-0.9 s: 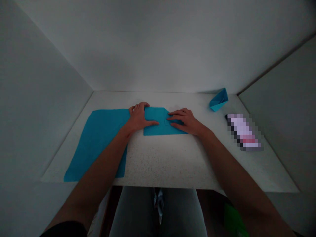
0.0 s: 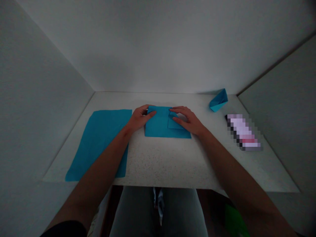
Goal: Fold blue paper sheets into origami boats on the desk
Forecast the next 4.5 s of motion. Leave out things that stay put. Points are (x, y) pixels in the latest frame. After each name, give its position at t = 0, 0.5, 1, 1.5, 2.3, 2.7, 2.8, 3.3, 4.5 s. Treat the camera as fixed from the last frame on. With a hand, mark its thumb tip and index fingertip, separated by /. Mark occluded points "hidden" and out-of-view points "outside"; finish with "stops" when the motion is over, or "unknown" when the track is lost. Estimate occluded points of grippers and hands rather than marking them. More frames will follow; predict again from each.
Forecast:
blue paper origami boat: (165, 122) (164, 131) (166, 128) (167, 131) (166, 125) (166, 113) (165, 113) (166, 116) (164, 118)
left hand: (157, 112)/(156, 110) (160, 117)/(157, 117) (161, 116)/(161, 113) (158, 116)/(162, 115) (160, 118)/(162, 117) (159, 120)/(159, 111) (159, 124)/(159, 114) (156, 123)/(159, 115) (153, 118)/(160, 118)
right hand: (173, 118)/(168, 110) (171, 118)/(170, 116) (173, 115)/(171, 113) (175, 113)/(171, 113) (171, 118)/(173, 111) (173, 116)/(172, 111) (173, 118)/(172, 112) (174, 125)/(171, 117) (177, 118)/(169, 118)

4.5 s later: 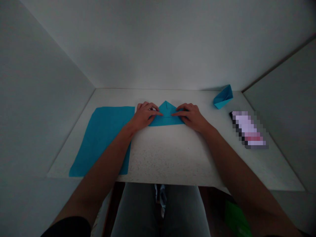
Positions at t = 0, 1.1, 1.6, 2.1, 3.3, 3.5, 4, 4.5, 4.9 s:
blue paper origami boat: (167, 115) (168, 115) (170, 109) (173, 110) (171, 120) (171, 116) (174, 105) (173, 106) (169, 104)
left hand: (156, 115)/(162, 115) (157, 115)/(153, 111) (155, 108)/(151, 107) (152, 111)/(155, 110) (157, 118)/(152, 110) (156, 111)/(152, 106) (151, 107)/(151, 98) (156, 107)/(154, 104) (152, 102)/(147, 105)
right hand: (180, 115)/(171, 115) (180, 112)/(182, 111) (183, 107)/(187, 105) (188, 110)/(184, 108) (180, 118)/(183, 103) (180, 115)/(185, 100) (189, 104)/(190, 103) (189, 103)/(191, 104) (192, 104)/(190, 103)

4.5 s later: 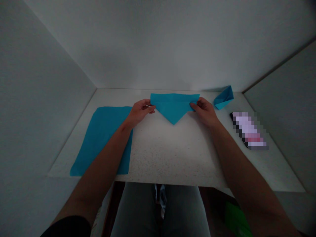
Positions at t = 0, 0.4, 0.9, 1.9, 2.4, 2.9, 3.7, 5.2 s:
blue paper origami boat: (174, 106) (169, 104) (169, 107) (173, 105) (170, 100) stops
left hand: (156, 107)/(155, 104) (152, 103)/(148, 105) (152, 103)/(148, 105) (155, 107)/(154, 103) (156, 104)/(150, 103) (157, 109)/(153, 105) (156, 108)/(152, 102) (153, 105)/(151, 102)
right hand: (190, 103)/(192, 104) (193, 104)/(190, 104) (187, 109)/(188, 105) (188, 106)/(190, 103) (188, 105)/(190, 102) (185, 108)/(188, 103) stops

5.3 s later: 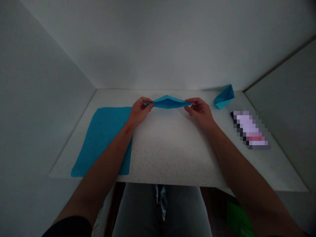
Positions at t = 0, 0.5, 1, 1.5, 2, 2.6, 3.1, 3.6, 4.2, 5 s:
blue paper origami boat: (168, 102) (171, 111) (168, 117) (170, 119) (170, 121) (170, 116) (173, 112) (170, 109) (170, 110) (170, 120)
left hand: (154, 105)/(151, 103) (161, 115)/(160, 104) (161, 117)/(164, 112) (161, 117)/(159, 118) (161, 120)/(164, 117) (163, 120)/(163, 112) (164, 117)/(160, 107) (162, 112)/(161, 106) (160, 107)/(161, 107) (168, 125)/(170, 114)
right hand: (183, 108)/(185, 102) (181, 109)/(181, 103) (175, 120)/(169, 113) (178, 117)/(179, 117) (177, 118)/(175, 115) (178, 114)/(182, 114) (181, 110)/(182, 104) (179, 113)/(177, 104) (182, 108)/(181, 108) (177, 112)/(175, 109)

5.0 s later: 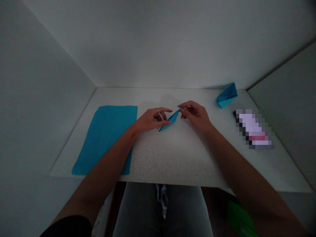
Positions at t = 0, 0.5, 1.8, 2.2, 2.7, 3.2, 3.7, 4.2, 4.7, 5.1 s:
blue paper origami boat: (172, 119) (170, 119) (168, 108) (168, 112) (171, 100) (168, 110) (168, 110) (166, 109) (164, 108) (167, 108)
left hand: (170, 124)/(171, 113) (170, 126)/(172, 112) (163, 109)/(160, 108) (165, 109)/(163, 112) (153, 97)/(153, 102) (167, 114)/(164, 114) (152, 96)/(155, 108) (151, 93)/(157, 103) (142, 90)/(151, 97) (141, 89)/(151, 97)
right hand: (179, 111)/(177, 107) (169, 122)/(166, 107) (176, 111)/(176, 109) (175, 112)/(176, 112) (185, 103)/(188, 106) (173, 117)/(177, 115) (184, 105)/(175, 120) (185, 105)/(172, 107) (178, 113)/(175, 105) (182, 112)/(180, 112)

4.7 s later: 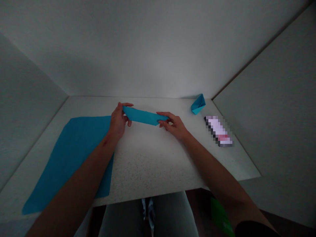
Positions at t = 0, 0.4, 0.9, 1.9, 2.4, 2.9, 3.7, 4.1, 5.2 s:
blue paper origami boat: (145, 117) (147, 117) (167, 109) (186, 105) (195, 106) (191, 105) stops
flat blue paper sheet: (73, 159) (73, 159) (73, 159) (73, 159) (73, 159) (73, 159) (139, 165) (168, 127) (150, 106)
left hand: (121, 100)/(132, 107) (120, 99)/(132, 106) (118, 100)/(131, 106) (123, 101)/(132, 109) (127, 104)/(133, 109) (122, 95)/(125, 99) (107, 190)/(126, 177) (133, 57)/(133, 64) (134, 107)/(133, 109)
right hand: (159, 122)/(156, 114) (162, 120)/(161, 120) (171, 114)/(170, 110) (192, 111)/(191, 112) (194, 112)/(196, 112) (159, 125)/(161, 126) (168, 123)/(157, 123) (195, 129)/(170, 119) (169, 115)/(169, 111)

